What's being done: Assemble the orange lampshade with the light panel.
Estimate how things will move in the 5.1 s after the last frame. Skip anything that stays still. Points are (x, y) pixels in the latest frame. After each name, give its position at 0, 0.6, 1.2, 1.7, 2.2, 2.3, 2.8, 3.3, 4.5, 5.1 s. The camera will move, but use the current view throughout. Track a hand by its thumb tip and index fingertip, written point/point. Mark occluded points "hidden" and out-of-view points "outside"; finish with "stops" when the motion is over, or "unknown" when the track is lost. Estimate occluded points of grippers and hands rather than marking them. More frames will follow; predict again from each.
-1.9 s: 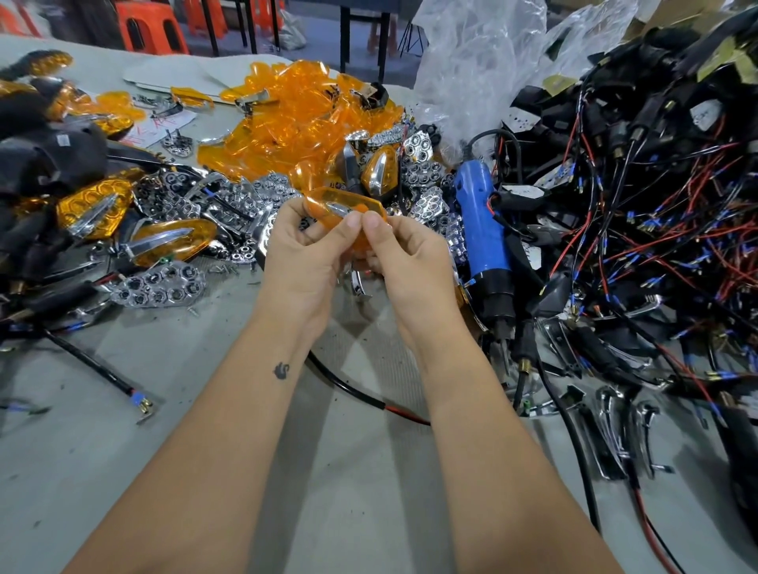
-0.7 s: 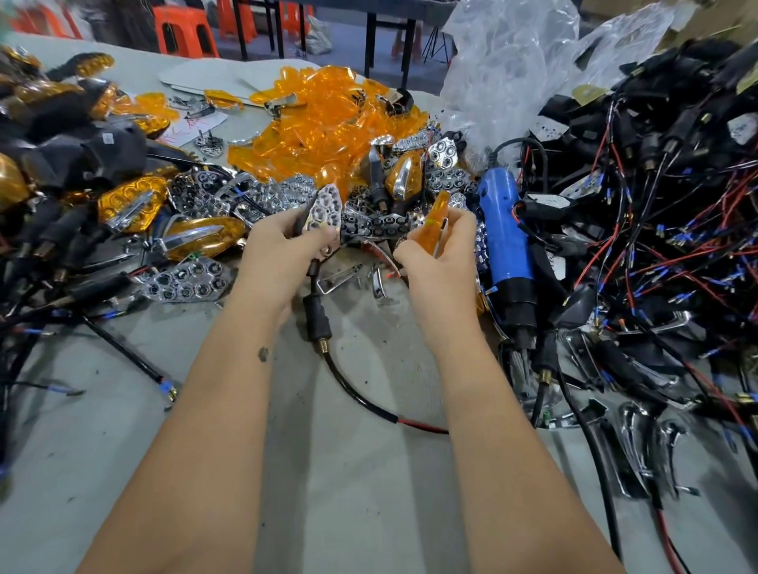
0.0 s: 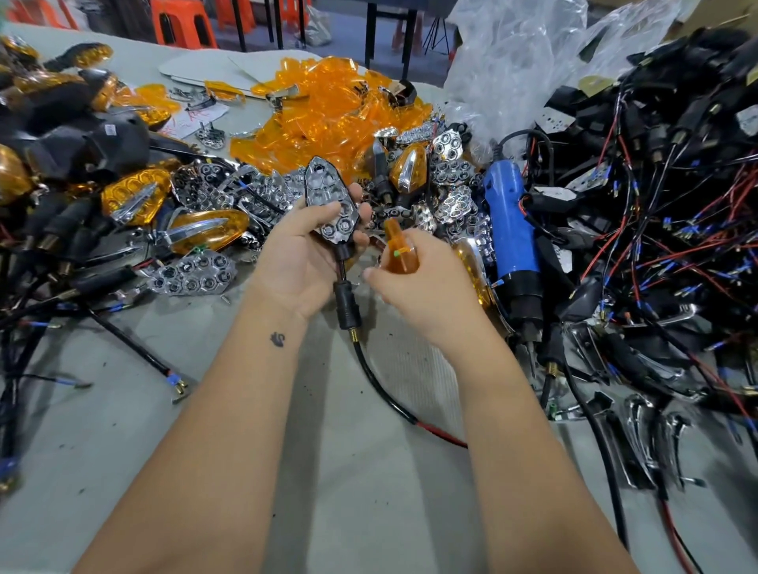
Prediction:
orange lampshade with chrome strip: (400, 249) (398, 255) (401, 259) (416, 254) (399, 270) (400, 284) (447, 271) (434, 279) (417, 282) (385, 248)
black wired lamp housing with chrome light panel: (330, 201) (323, 194) (345, 202) (349, 205) (329, 202) (324, 200) (323, 192) (322, 213) (313, 230) (329, 239)
left hand: (348, 209)/(353, 189) (340, 202)/(344, 178) (361, 212)/(353, 158) (372, 219)/(359, 163) (319, 179)/(331, 162) (315, 178)/(324, 162) (344, 199)/(338, 170) (336, 201)/(325, 171) (276, 183)/(314, 199) (312, 189)/(327, 204)
right hand: (362, 269)/(381, 269) (357, 276)/(373, 264) (372, 263)/(378, 255) (369, 268)/(391, 255) (350, 302)/(380, 272) (364, 320)/(386, 285) (415, 295)/(427, 278) (413, 304)/(424, 297) (376, 294)/(404, 288) (365, 240)/(398, 204)

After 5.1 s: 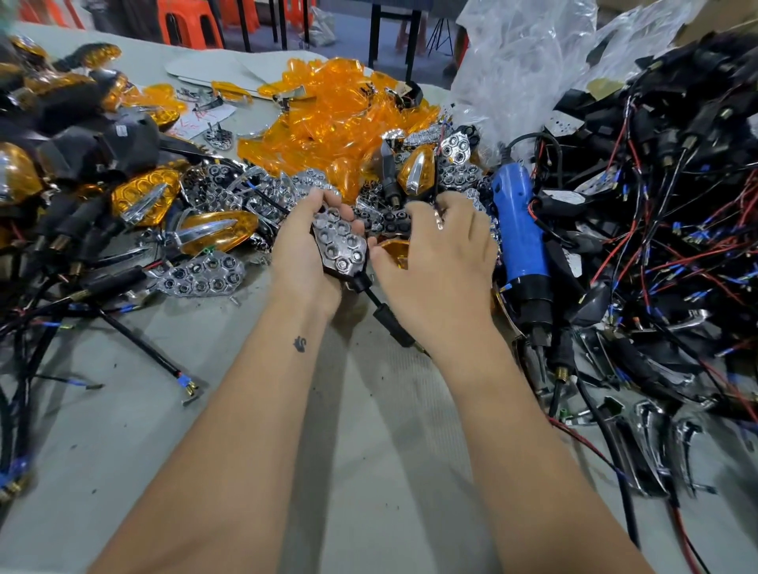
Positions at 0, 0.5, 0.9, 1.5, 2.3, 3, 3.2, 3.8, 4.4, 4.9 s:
black wired lamp housing with chrome light panel: (339, 241) (366, 231) (376, 220) (378, 231) (370, 241) (358, 222) (341, 220) (340, 214) (355, 214) (352, 217)
left hand: (322, 192)/(338, 206) (343, 198)/(370, 195) (350, 197)/(380, 184) (354, 198)/(384, 186) (360, 197)/(384, 198) (366, 199)/(363, 187) (350, 198)/(340, 186) (361, 199)/(344, 182) (389, 214)/(363, 182) (363, 204)/(345, 179)
right hand: (375, 243)/(408, 207) (340, 245)/(373, 203) (362, 228)/(378, 202) (401, 219)/(394, 213) (387, 223)/(391, 223) (376, 261)/(398, 236) (391, 287)/(396, 280) (406, 257)/(403, 272) (406, 260)/(398, 274) (405, 259)/(396, 269)

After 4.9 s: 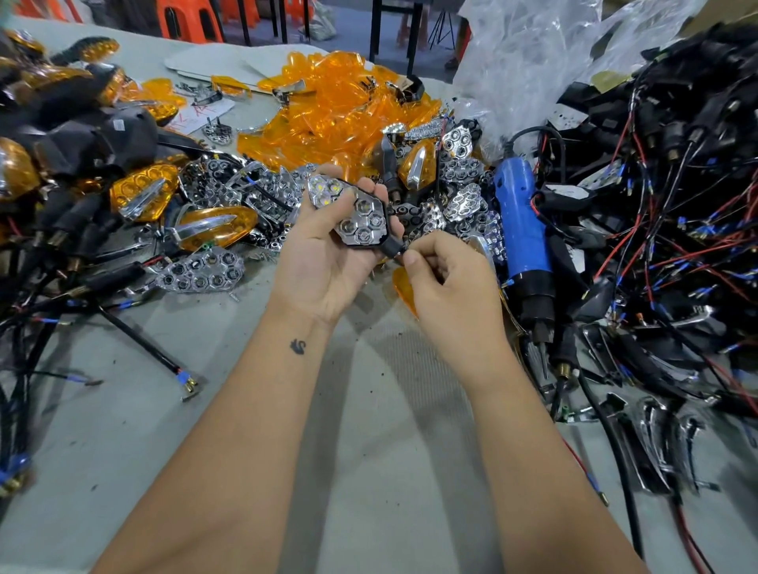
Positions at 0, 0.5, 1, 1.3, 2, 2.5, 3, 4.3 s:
orange lampshade with chrome strip: (404, 288) (412, 292) (420, 295) (411, 282) (398, 214) (381, 227) (381, 225) (348, 229)
black wired lamp housing with chrome light panel: (352, 212) (348, 223) (349, 228) (341, 236) (354, 227) (358, 240) (359, 235) (334, 239)
left hand: (362, 198)/(345, 173) (369, 221)/(359, 173) (361, 220)/(366, 196) (355, 223)/(355, 195) (336, 199)/(362, 192) (349, 197)/(379, 198) (345, 197)/(391, 201) (313, 178)/(345, 207)
right hand: (406, 254)/(397, 264) (378, 281)/(375, 295) (415, 275)/(429, 286) (419, 291)/(424, 294) (384, 210)/(394, 196) (357, 222)/(375, 198) (359, 230)/(372, 184) (324, 258)/(356, 236)

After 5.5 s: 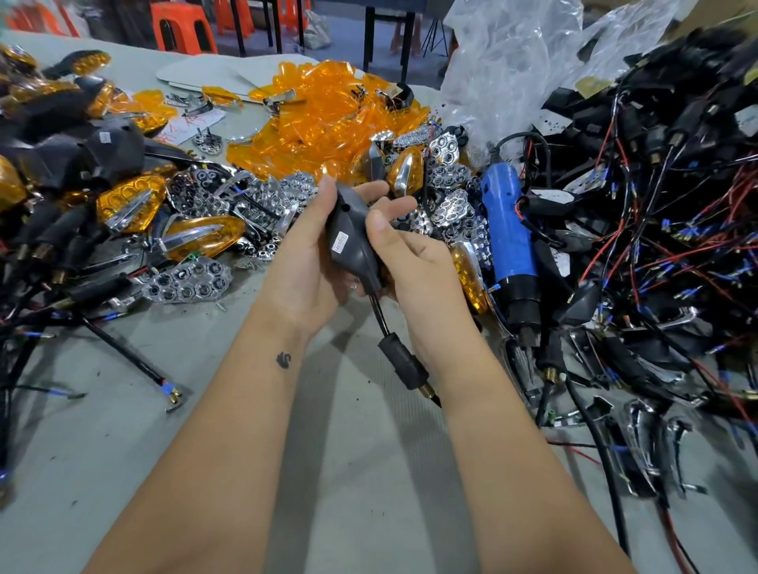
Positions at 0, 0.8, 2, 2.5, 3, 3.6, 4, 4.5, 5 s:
black wired lamp housing with chrome light panel: (352, 237) (233, 229) (268, 235) (285, 236) (359, 245) (364, 251) (369, 255) (364, 253) (361, 251)
blue electric screwdriver: (510, 241) (510, 241) (510, 241) (510, 241) (510, 241) (510, 241) (510, 241) (510, 241) (503, 208)
left hand: (333, 178)/(385, 192) (205, 195)/(239, 195) (240, 199)/(275, 208) (257, 193)/(297, 209) (347, 200)/(379, 210) (353, 202)/(388, 219) (355, 208)/(392, 229) (348, 214)/(386, 228) (345, 205)/(378, 218)
right hand: (368, 219)/(343, 256) (345, 253)/(322, 239) (323, 232)/(318, 241) (359, 247)/(349, 252) (396, 228)/(393, 217) (385, 237)/(381, 228) (398, 219)/(387, 204) (393, 235)/(376, 214) (474, 228)/(494, 216)

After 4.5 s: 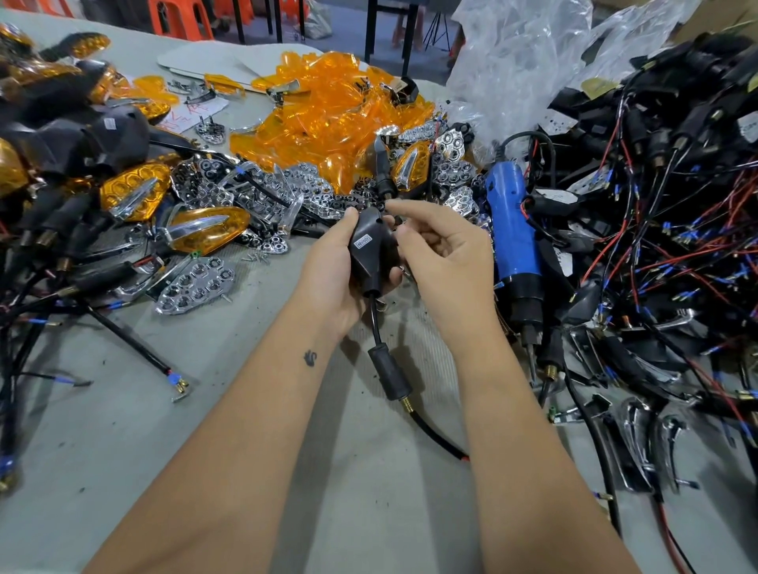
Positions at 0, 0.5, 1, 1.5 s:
orange lampshade with chrome strip: hidden (345, 248) (348, 225) (353, 212)
blue electric screwdriver: (515, 240) (510, 207) (508, 195) (512, 227)
left hand: (357, 208)/(394, 224) (354, 200)/(386, 214) (400, 229)/(401, 216) (387, 204)/(393, 220)
right hand: (401, 231)/(386, 210) (480, 226)/(500, 215) (496, 230)/(520, 210) (485, 212)/(507, 222)

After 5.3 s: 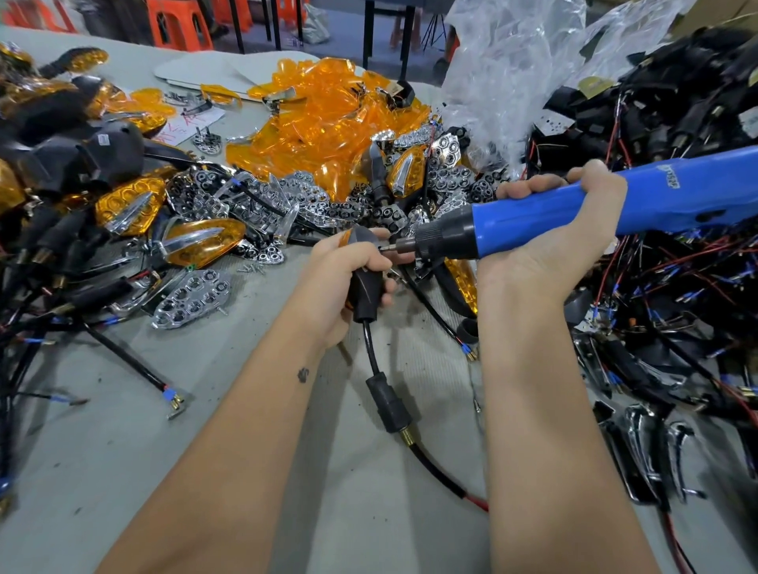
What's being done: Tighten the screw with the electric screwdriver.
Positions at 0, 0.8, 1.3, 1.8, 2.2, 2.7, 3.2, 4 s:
orange lampshade with chrome strip: (345, 240) (334, 247) (328, 252) (338, 232) (348, 243) (381, 191) (364, 118) hidden
black wired lamp housing with chrome light panel: (365, 278) (326, 255) (351, 255) (361, 231) (374, 234) (413, 198) (334, 161) hidden
blue electric screwdriver: hidden hidden (511, 211) (479, 246) stops
left hand: (382, 267)/(389, 239) (334, 232)/(333, 211) (316, 208)/(362, 218) (334, 209)/(348, 199) (329, 196)/(363, 198) (365, 189)/(422, 211) (288, 188)/(311, 200) (75, 166)/(126, 154)

